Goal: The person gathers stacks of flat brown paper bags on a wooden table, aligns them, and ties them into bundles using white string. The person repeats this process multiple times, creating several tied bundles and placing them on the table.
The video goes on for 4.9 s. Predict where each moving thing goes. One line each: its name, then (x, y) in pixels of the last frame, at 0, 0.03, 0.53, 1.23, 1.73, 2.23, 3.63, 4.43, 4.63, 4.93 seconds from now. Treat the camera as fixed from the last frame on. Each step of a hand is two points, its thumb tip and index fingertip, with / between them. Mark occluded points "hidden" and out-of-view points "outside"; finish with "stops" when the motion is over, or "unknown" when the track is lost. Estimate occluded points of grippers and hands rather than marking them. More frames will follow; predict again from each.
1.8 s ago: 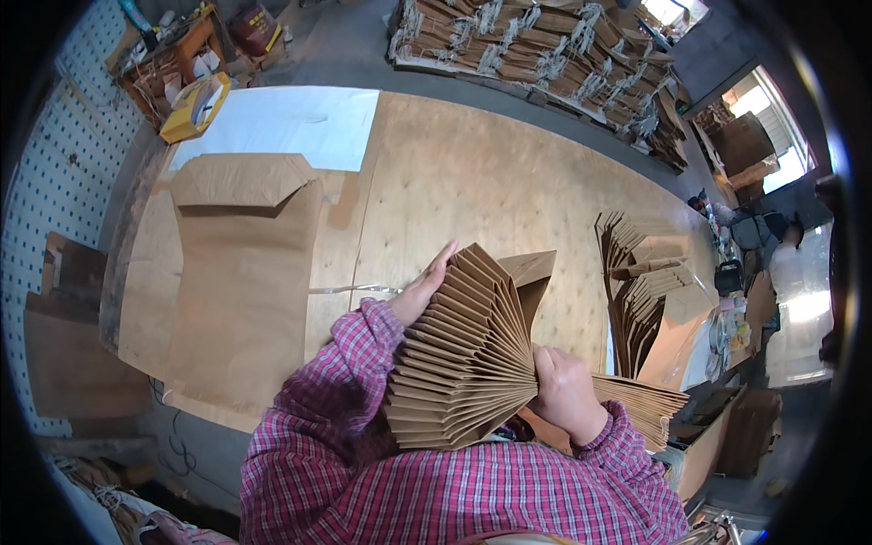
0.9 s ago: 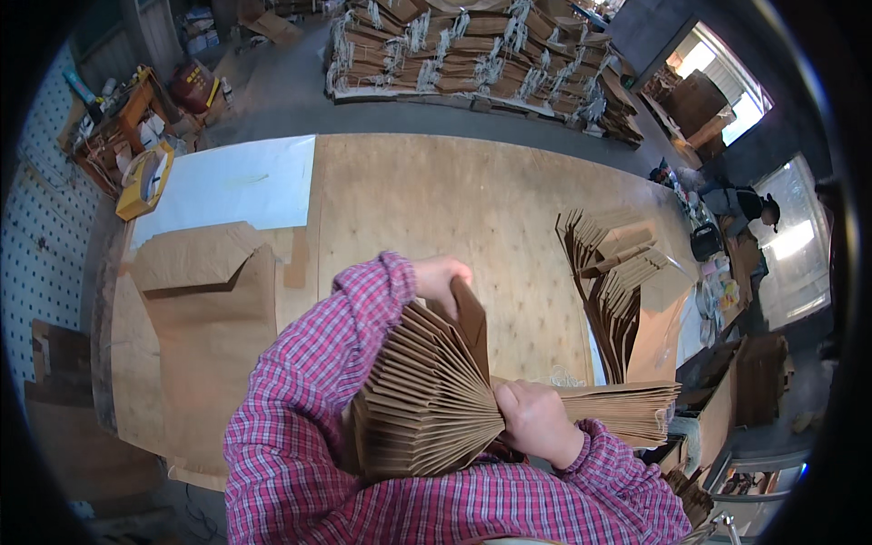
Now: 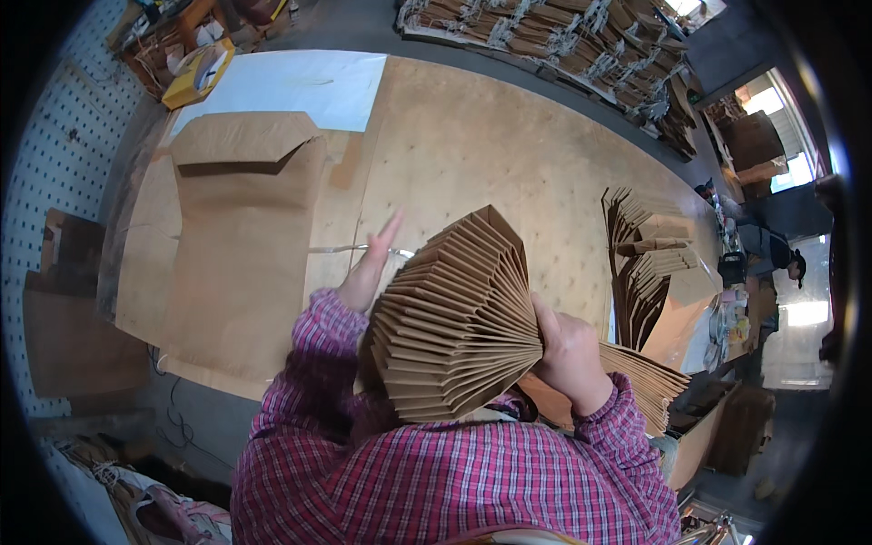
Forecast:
left hand: (395, 235)/(424, 219) (393, 248)/(419, 225) (388, 305)/(397, 261) (428, 292)/(430, 267) (422, 469)/(412, 457) (426, 447)/(432, 421) (443, 393)/(436, 366) (451, 365)/(442, 343) (461, 352)/(457, 307) (459, 341)/(450, 315)

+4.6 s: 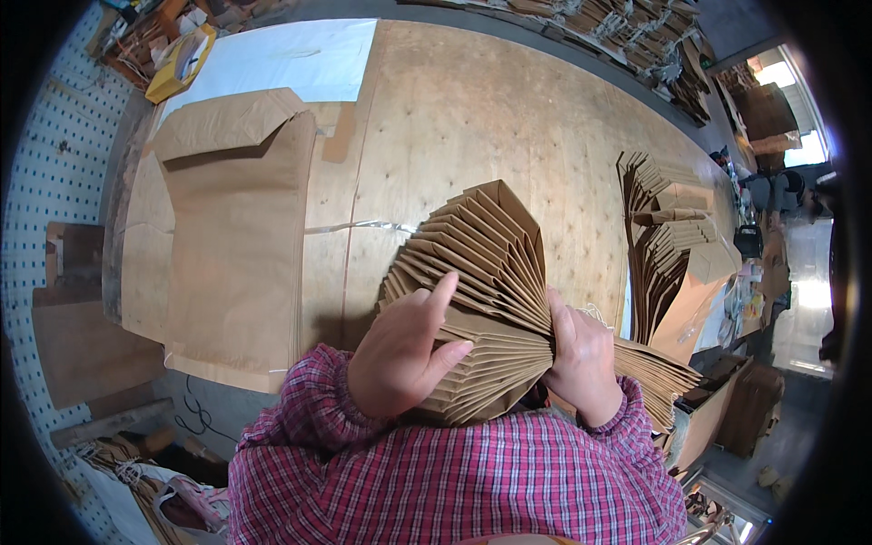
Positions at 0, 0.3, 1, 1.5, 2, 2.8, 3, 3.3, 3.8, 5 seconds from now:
stack of brown paper bags: (501, 320) (505, 319) (510, 320) (514, 324) (501, 323) (501, 321) (501, 321) (585, 344) (574, 347) (500, 379)
left hand: (462, 348)/(456, 298) (459, 337)/(448, 309) (477, 310)/(472, 274) (486, 285)/(474, 263) (452, 269)/(448, 251) (430, 265)/(433, 258) (426, 264)/(433, 256) (541, 375)/(578, 309) (513, 326)/(511, 312) (445, 299)/(419, 281)
right hand: (542, 343)/(550, 284) (546, 342)/(551, 284) (547, 342)/(549, 285) (545, 344)/(546, 288) (542, 342)/(549, 284) (535, 341)/(552, 281) (537, 337)/(549, 282) (533, 325)/(534, 304) (573, 397)/(602, 377) (435, 476)/(451, 447)

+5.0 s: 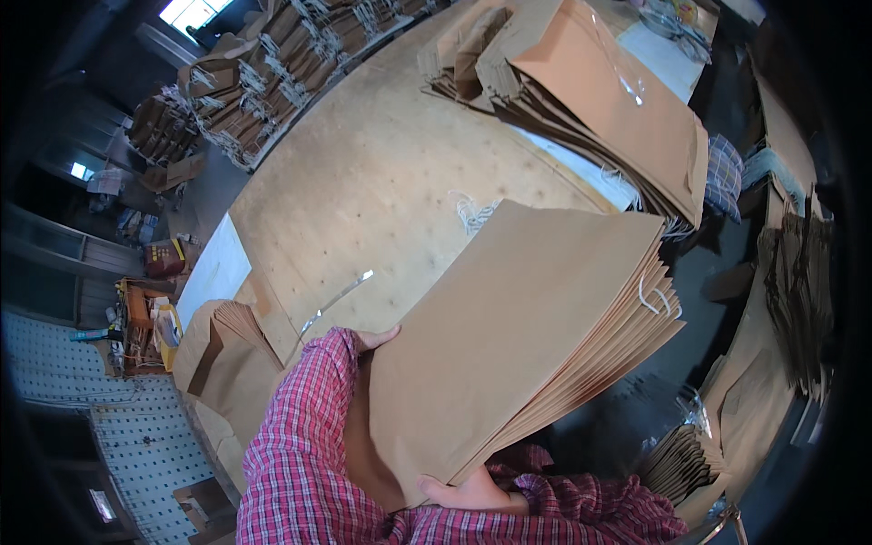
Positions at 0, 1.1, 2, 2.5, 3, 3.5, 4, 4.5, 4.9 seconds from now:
stack of brown paper bags: (490, 341) (183, 464) (222, 433) (266, 408) (253, 407) (259, 411) (260, 408) (241, 415) (251, 417)
left hand: (403, 324)/(392, 328) (141, 457)/(155, 452) (216, 477)/(219, 469) (262, 467)/(271, 464) (245, 473)/(254, 472) (255, 486)/(265, 484) (275, 495)/(283, 490) (262, 495)/(272, 481) (251, 485)/(265, 475)
right hand: (414, 481)/(419, 444) (200, 484)/(195, 443) (251, 421)/(255, 390) (301, 421)/(310, 418) (281, 394)/(284, 405) (297, 418)/(310, 415) (341, 450)/(351, 454) (294, 445)/(293, 439) (318, 448)/(316, 444)

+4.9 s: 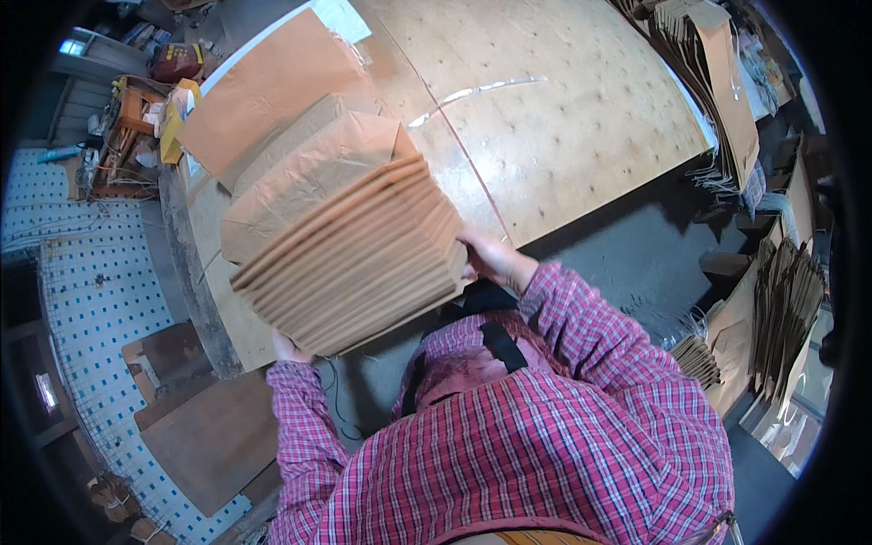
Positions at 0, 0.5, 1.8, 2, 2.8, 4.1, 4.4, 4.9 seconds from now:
stack of brown paper bags: (324, 191) (327, 190) (308, 179) (298, 181) (294, 187) (315, 197) (324, 203) (331, 184)
left hand: (270, 311)/(290, 298) (286, 328)/(296, 320) (254, 246)/(248, 230) (256, 275)/(235, 255) (357, 300)/(328, 260) (325, 301)/(298, 284) (310, 301)/(293, 292) (332, 325)/(304, 309)
right hand: (452, 232)/(435, 233) (455, 238)/(451, 223) (380, 134)/(390, 110) (396, 150)/(397, 119) (354, 151)/(365, 121) (395, 250)/(402, 213) (432, 229)/(437, 200) (454, 253)/(451, 216)

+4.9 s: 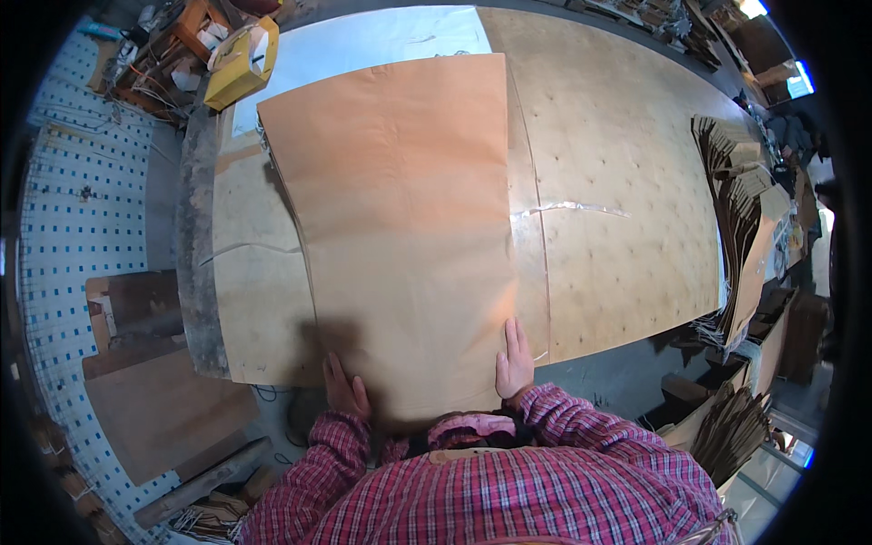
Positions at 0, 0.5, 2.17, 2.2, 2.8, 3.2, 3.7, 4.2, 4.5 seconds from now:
stack of brown paper bags: (406, 238) (406, 218) (410, 208) (408, 208) (429, 208) stops
white plastic string: (548, 207) (548, 207) (548, 207) (548, 207) (498, 217) (512, 208) (534, 220) (512, 207) (529, 203)
left hand: (357, 379)/(329, 353) (358, 376)/(329, 349) (301, 252)/(287, 261) (297, 252)/(285, 262) (272, 260)/(276, 264) (199, 289)/(194, 300) (431, 209)/(414, 228) (459, 217)/(465, 215) (465, 221)/(467, 217)
right hand: (501, 355)/(512, 320) (497, 352)/(508, 314) (462, 240)/(481, 232) (465, 238)/(482, 231) (501, 220)/(503, 226) (486, 226)/(486, 227) (482, 230)/(482, 231) (497, 223)/(490, 224) (486, 216)/(484, 211)

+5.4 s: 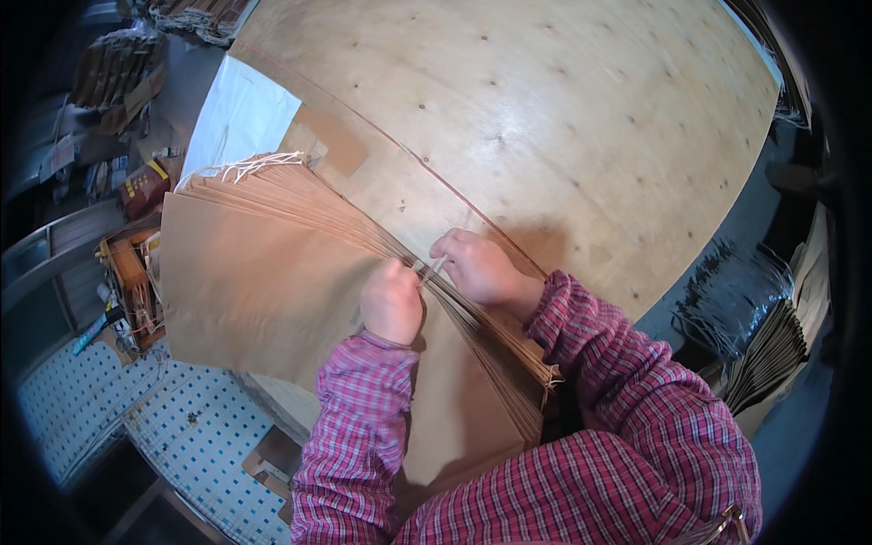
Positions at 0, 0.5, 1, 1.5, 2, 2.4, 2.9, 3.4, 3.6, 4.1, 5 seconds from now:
white plastic string: (429, 271) (414, 268) (384, 275) (414, 284) (449, 328) (430, 286) (426, 277) (421, 262) (426, 277) (432, 285) (423, 286)
left hand: (409, 283)/(414, 282) (396, 277)/(400, 274) (378, 296)/(394, 316) (407, 307)/(414, 335) (392, 384)/(384, 394) (426, 299)/(422, 284) (420, 273)/(426, 277) (428, 266)/(430, 286) (424, 274)/(428, 282) (415, 282)/(415, 274) (418, 309)/(419, 293)
right hand: (431, 264)/(428, 262) (416, 245)/(406, 257) (411, 260)/(435, 260) (418, 282)/(433, 310) (422, 319)/(441, 312) (416, 273)/(432, 287) (440, 254)/(448, 280) (439, 263)/(445, 267) (466, 296)/(466, 292) (472, 317)/(463, 305) (430, 277)/(421, 265)

